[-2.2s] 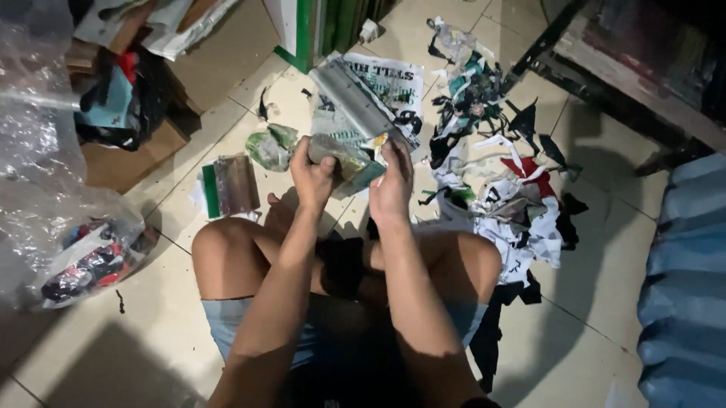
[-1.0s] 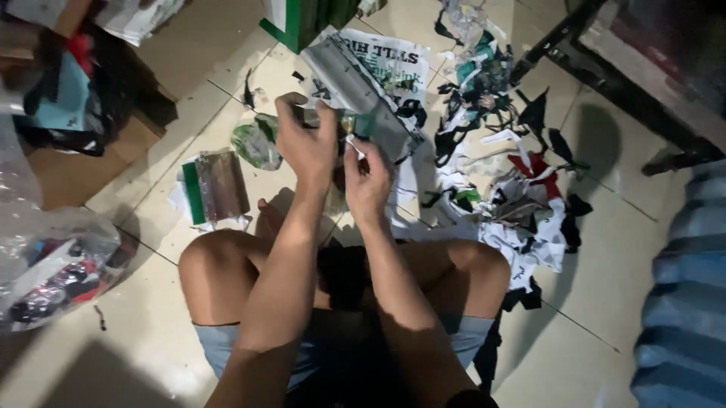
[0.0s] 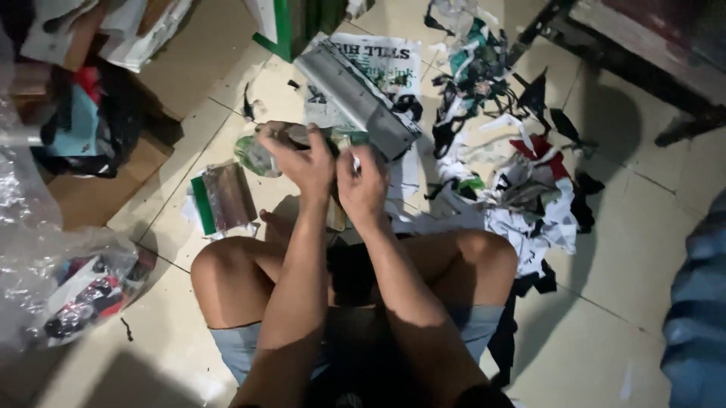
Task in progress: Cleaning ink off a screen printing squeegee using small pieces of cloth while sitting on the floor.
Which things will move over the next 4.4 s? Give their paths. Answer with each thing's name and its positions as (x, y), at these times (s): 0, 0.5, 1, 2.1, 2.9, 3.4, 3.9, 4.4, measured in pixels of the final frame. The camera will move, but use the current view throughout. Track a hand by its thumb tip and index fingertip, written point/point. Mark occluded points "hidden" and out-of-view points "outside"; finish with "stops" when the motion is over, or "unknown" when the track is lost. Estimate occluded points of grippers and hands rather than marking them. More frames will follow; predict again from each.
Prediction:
long squeegee with green blade: (335, 164) (335, 180) (340, 184) (329, 153) (310, 174) (320, 170) (323, 183) (318, 186)
small white wiping cloth: (355, 163) (351, 183) (402, 156) (377, 194) (381, 211) stops
left hand: (309, 124)/(281, 123) (304, 132)/(275, 132) (313, 141)/(293, 132) (322, 164)/(313, 158) (309, 173)/(339, 192) (317, 179)/(351, 178) (313, 184)/(301, 192) (303, 187)/(299, 194)
right hand: (350, 149)/(346, 153) (346, 161)/(344, 166) (406, 144)/(406, 140) (381, 183)/(379, 187) (378, 194)/(380, 192) (378, 200)/(380, 195) (375, 208)/(377, 206) (374, 211)/(378, 208)

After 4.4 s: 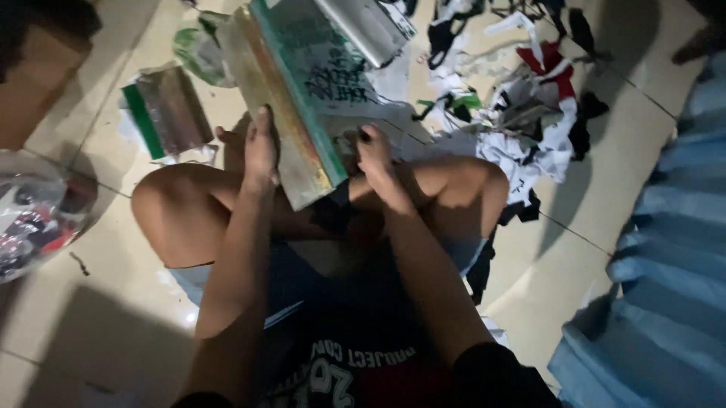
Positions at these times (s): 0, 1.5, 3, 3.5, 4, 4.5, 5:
long squeegee with green blade: (284, 104) (301, 123) (311, 121) (300, 95) (308, 102) (305, 102) (288, 106)
small white wiping cloth: (364, 137) (376, 128) (367, 128) (346, 141) (343, 137) (338, 134) (310, 133)
left hand: (263, 105)/(261, 113) (285, 116)/(278, 122) (304, 118)/(290, 118) (293, 118)/(292, 116) (300, 119)/(299, 116) (284, 113)/(280, 114) (265, 104)/(279, 111)
right hand: (353, 136)/(356, 131) (373, 108)/(374, 109) (372, 117)/(367, 110) (344, 135)/(345, 132) (331, 143)/(339, 144) (329, 133)/(344, 134) (301, 130)/(327, 158)

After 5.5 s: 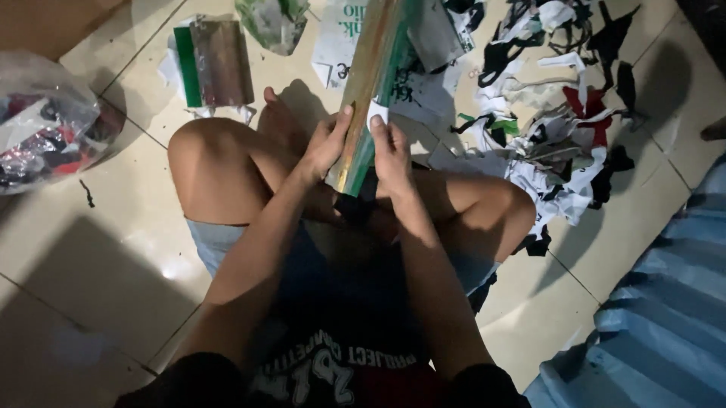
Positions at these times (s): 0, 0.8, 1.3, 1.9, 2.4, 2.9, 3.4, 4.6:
long squeegee with green blade: (370, 85) (337, 73) (298, 101) (302, 110) (328, 115) (346, 117) (369, 119) (384, 85)
small white wiping cloth: (378, 113) (367, 135) (431, 134) (426, 135) (423, 136) (372, 160) hidden (405, 145)
black cloth piece: (355, 204) (355, 204) (355, 204) (423, 118) (378, 141) stops
left hand: (359, 100)/(356, 113) (327, 105)/(316, 108) (275, 89)/(291, 77) (276, 104)/(284, 81) (310, 124)/(281, 105) (338, 160)/(311, 146) (349, 153)/(339, 151) (368, 141)/(362, 85)
right hand: (374, 110)/(379, 143) (368, 137)/(360, 145) (426, 142)/(421, 134) (421, 123)/(433, 100) (422, 119)/(430, 122) (350, 166)/(369, 146) (375, 151)/(374, 156) (401, 73)/(389, 82)

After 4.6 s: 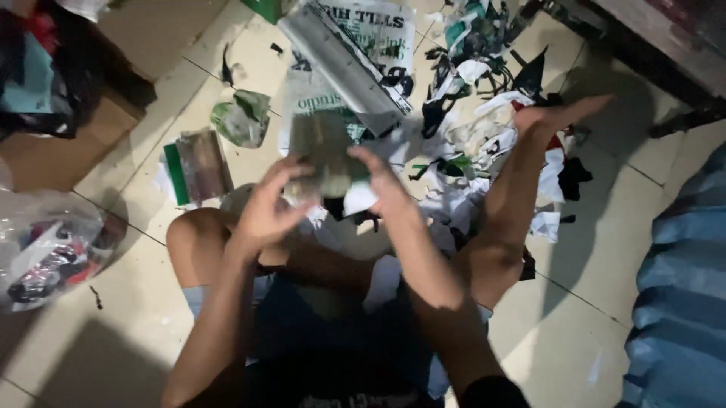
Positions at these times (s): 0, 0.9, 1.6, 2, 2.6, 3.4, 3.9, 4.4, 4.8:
long squeegee with green blade: (324, 153) (319, 106) (321, 114) (321, 130) (328, 134) (324, 138) (328, 132) (325, 133) (321, 125)
small white wiping cloth: (360, 197) (348, 141) (354, 183) (357, 202) (348, 78) (339, 77) (380, 95) (350, 122) (336, 123)
left hand: (314, 200)/(301, 158) (303, 77)/(288, 57) (323, 101)/(294, 73) (322, 117)/(309, 79) (336, 90)/(320, 91) (310, 67)/(307, 76) (321, 63)/(308, 80) (324, 62)/(316, 77) (315, 70)/(309, 72)
right hand: (339, 141)/(337, 149) (343, 95)/(353, 89) (320, 204)/(334, 190) (347, 202)/(350, 202) (370, 102)/(357, 78) (342, 82)/(337, 69) (402, 69)/(399, 73) (362, 123)/(360, 114) (339, 126)/(338, 123)

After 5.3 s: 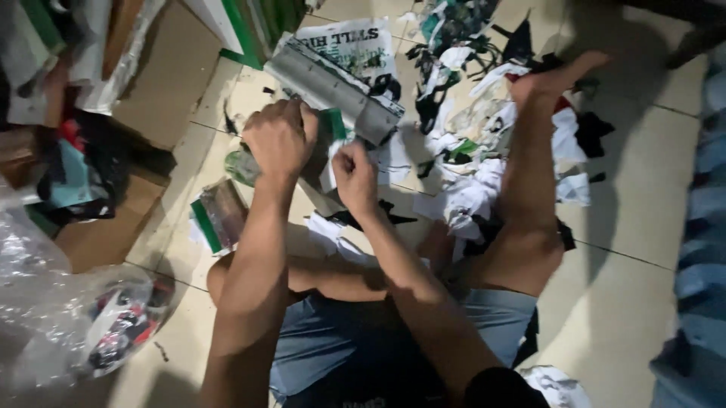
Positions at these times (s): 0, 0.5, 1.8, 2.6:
long squeegee with green blade: (320, 153) (317, 161) (319, 150) (337, 190)
small white wiping cloth: (335, 162) (331, 157) (348, 171) (376, 198)
left hand: (302, 108)/(300, 114) (303, 109)/(299, 127) (299, 123)/(291, 131) (271, 190)/(272, 195)
right hand: (339, 153)/(340, 154) (339, 143)/(340, 153) (348, 177)/(352, 178) (372, 196)/(376, 192)

